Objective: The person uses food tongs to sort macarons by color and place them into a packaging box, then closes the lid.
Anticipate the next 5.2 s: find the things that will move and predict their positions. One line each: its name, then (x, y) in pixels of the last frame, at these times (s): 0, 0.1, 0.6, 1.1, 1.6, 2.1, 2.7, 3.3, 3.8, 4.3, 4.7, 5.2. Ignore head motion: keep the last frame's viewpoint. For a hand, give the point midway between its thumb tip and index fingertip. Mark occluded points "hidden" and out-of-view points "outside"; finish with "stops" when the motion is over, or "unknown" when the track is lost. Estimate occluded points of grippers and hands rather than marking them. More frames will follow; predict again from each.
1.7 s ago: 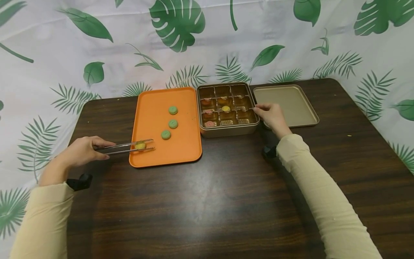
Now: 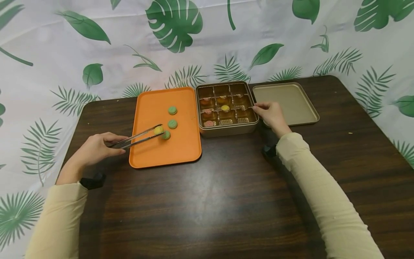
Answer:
metal food tongs: (130, 142) (133, 139) (162, 125) (188, 124) (200, 126) (201, 126) (177, 120) (151, 122) (149, 127) (149, 128) (150, 129) (156, 117)
yellow macaron: (158, 130) (162, 126) (190, 111) (215, 111) (226, 117) hidden hidden hidden hidden hidden hidden hidden
green macaron: (172, 110) (172, 110) (172, 110) (172, 110) (172, 110) (172, 110) (172, 110) (172, 110) (172, 110) (172, 110) (175, 111) (180, 96)
left hand: (129, 144) (133, 141) (162, 129) (187, 127) (199, 130) (198, 130) (178, 124) (153, 123) (151, 127) (153, 128) (154, 128) (159, 118)

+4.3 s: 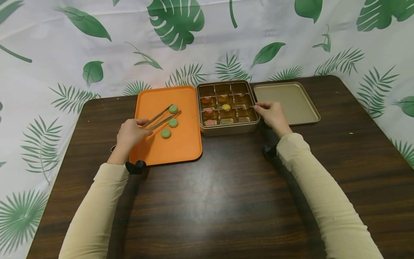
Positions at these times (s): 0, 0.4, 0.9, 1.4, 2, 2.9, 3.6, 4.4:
metal food tongs: (149, 127) (151, 127) (157, 115) (175, 105) (206, 103) (210, 102) (165, 111) (143, 132)
green macaron: (173, 109) (176, 109) (181, 95) (204, 83) (231, 86) hidden (239, 98) (239, 98)
left hand: (153, 126) (154, 127) (160, 116) (182, 105) (209, 103) (212, 103) (167, 112) (145, 133)

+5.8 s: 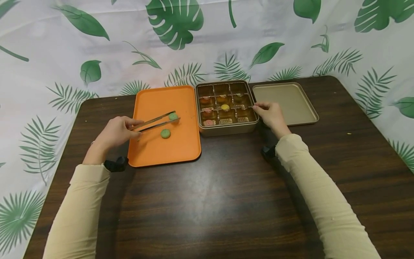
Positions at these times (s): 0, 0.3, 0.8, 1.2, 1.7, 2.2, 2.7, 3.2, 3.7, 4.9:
metal food tongs: (144, 127) (148, 116) (174, 108) (200, 110) (210, 115) (211, 114) (211, 114) (201, 109) (172, 112) (138, 139)
green macaron: (173, 116) (177, 99) (202, 87) (227, 93) (237, 101) (237, 102) (242, 104) (240, 107) stops
left hand: (145, 128) (151, 117) (178, 110) (201, 112) (214, 116) (215, 116) (215, 116) (203, 113) (174, 114) (139, 140)

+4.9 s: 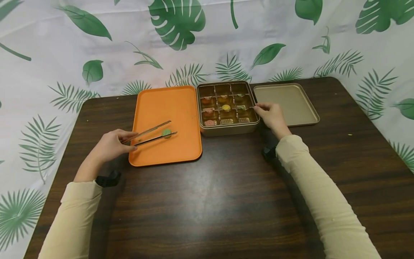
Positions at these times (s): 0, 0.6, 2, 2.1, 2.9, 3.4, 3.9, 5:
metal food tongs: (140, 139) (140, 143) (151, 127) (156, 125) (201, 122) (215, 124) (218, 125) (184, 127)
green macaron: (166, 133) (167, 133) (177, 110) (182, 109) (226, 107) (241, 112) (243, 113) (244, 120)
left hand: (140, 140) (141, 145) (154, 130) (159, 128) (203, 125) (217, 127) (219, 127) (187, 128)
right hand: (257, 105) (257, 106) (257, 105) (257, 105) (257, 106) (257, 106) (256, 105) (270, 103)

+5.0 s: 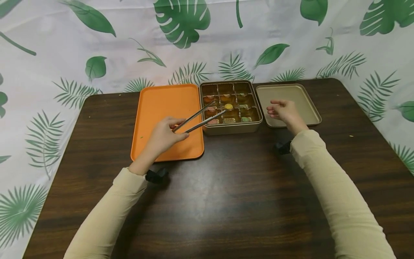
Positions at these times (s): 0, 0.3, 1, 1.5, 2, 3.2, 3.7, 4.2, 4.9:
metal food tongs: (187, 126) (157, 124) (114, 131) (112, 135) (111, 137) (113, 137) (123, 125) (111, 142) (111, 142)
gold square box lid: (289, 105) (289, 105) (289, 105) (289, 105) (286, 105) hidden hidden hidden (223, 110)
left hand: (190, 127) (161, 126) (118, 131) (116, 134) (115, 135) (115, 133) (129, 119) (164, 112) (191, 120)
right hand: (273, 103) (287, 101) (320, 107) (320, 116) (315, 120) unknown

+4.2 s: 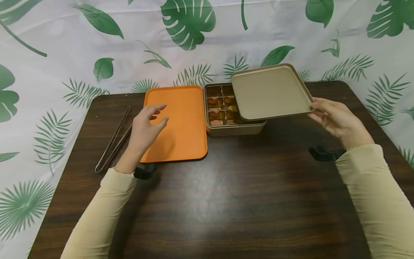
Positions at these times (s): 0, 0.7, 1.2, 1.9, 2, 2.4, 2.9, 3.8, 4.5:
gold square box lid: hidden (227, 111) (225, 113) (230, 98) (230, 95) (238, 80) (234, 75) (235, 88) (234, 97)
left hand: (169, 112) (195, 120) (192, 121) (186, 103) (186, 100) (192, 91) (198, 86) (218, 96) (220, 104)

